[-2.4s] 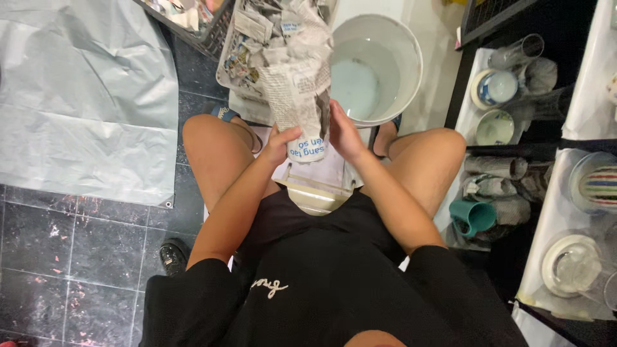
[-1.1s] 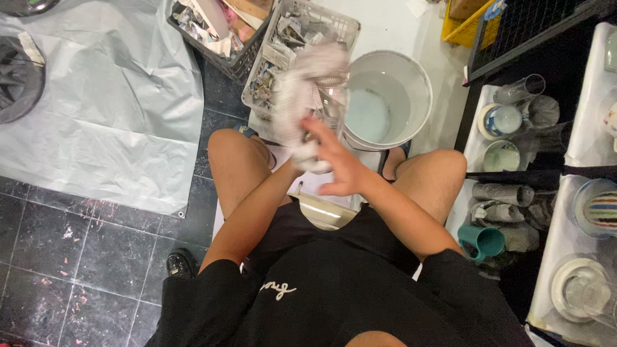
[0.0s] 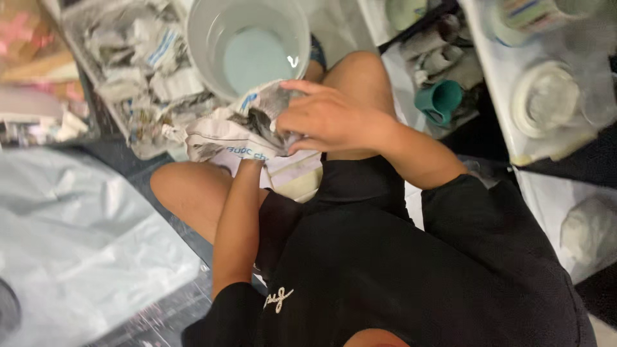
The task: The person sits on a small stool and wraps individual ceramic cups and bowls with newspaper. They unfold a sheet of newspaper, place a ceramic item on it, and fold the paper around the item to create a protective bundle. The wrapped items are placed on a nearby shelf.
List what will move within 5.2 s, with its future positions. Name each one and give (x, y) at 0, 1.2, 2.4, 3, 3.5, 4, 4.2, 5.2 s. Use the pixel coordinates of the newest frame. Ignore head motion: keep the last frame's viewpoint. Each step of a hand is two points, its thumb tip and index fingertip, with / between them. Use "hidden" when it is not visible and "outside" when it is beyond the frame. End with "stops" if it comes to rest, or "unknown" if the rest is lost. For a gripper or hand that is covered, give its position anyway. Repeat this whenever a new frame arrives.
newspaper sheet with blue headlines: (231, 130) (234, 123) (175, 162) (178, 144) (222, 114) (220, 120) (203, 110) (240, 146)
clear drinking glass: (270, 108) (372, 50) (261, 143) (270, 141) hidden hidden hidden hidden
left hand: (260, 111)/(269, 101) (252, 117)/(261, 108) (200, 153)/(204, 144) (205, 149)/(204, 142) (235, 140)/(229, 129) (236, 155)/(235, 148) (195, 155)/(205, 140) (183, 157)/(187, 144)
right hand: (290, 156)/(286, 134) (371, 77)/(388, 72) (268, 153)/(267, 153) (273, 161)/(268, 155) (248, 104)/(244, 109) (251, 121)/(242, 105) (248, 111)/(246, 102) (266, 50)/(257, 66)

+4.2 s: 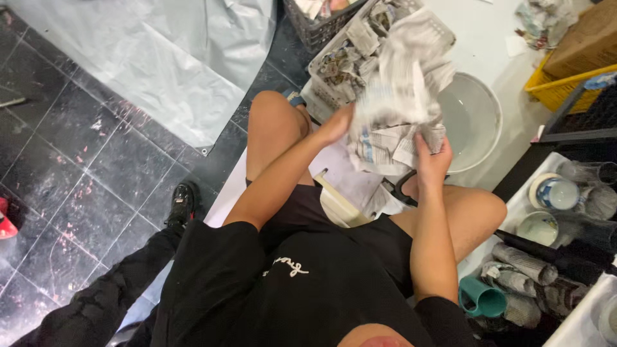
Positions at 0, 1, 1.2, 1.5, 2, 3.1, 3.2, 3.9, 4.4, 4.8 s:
newspaper sheet with blue headlines: (400, 101) (384, 146) (381, 149) (385, 138) (397, 134) (393, 110) (393, 106) (368, 134) (375, 160) (376, 135)
left hand: (357, 111)/(368, 111) (359, 105)/(368, 102) (362, 107)/(371, 102) (365, 106)/(370, 105) (355, 108)/(355, 105) (346, 103)/(352, 94) (346, 106)/(353, 97) (337, 137)/(352, 130) (345, 150)/(366, 146) (337, 103)/(347, 86)
right hand: (417, 139)/(423, 133) (480, 132)/(458, 129) (427, 134)/(410, 135) (425, 140)/(408, 133) (428, 137)/(436, 129) (428, 153)/(453, 127) (420, 140)/(426, 127) (388, 145)/(391, 126) (403, 138)/(383, 134) (411, 147)/(422, 130)

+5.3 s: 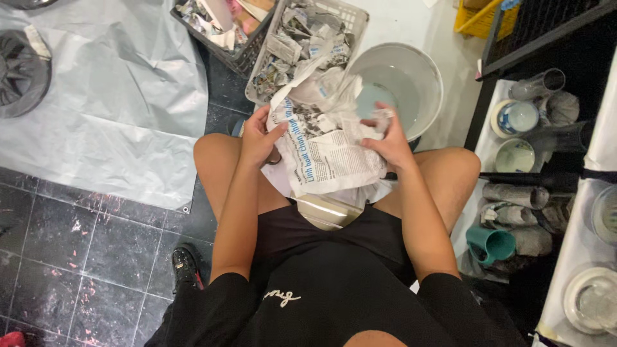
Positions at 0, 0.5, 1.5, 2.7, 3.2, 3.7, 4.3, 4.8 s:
newspaper sheet with blue headlines: (326, 130) (323, 131) (321, 112) (345, 90) (326, 113) (326, 137) (338, 132) (352, 122)
left hand: (286, 125)/(280, 106) (284, 122)/(281, 107) (266, 110)/(276, 108) (298, 131)/(299, 117) (291, 124)/(293, 118) (295, 136)/(300, 140) (295, 146)/(280, 105) (313, 162)/(314, 134)
right hand: (362, 144)/(377, 108) (361, 131)/(365, 122) (364, 138)/(364, 130) (367, 124)/(374, 110) (382, 139)/(373, 122) (381, 140)/(362, 130) (360, 131)/(364, 122) (365, 149)/(365, 131)

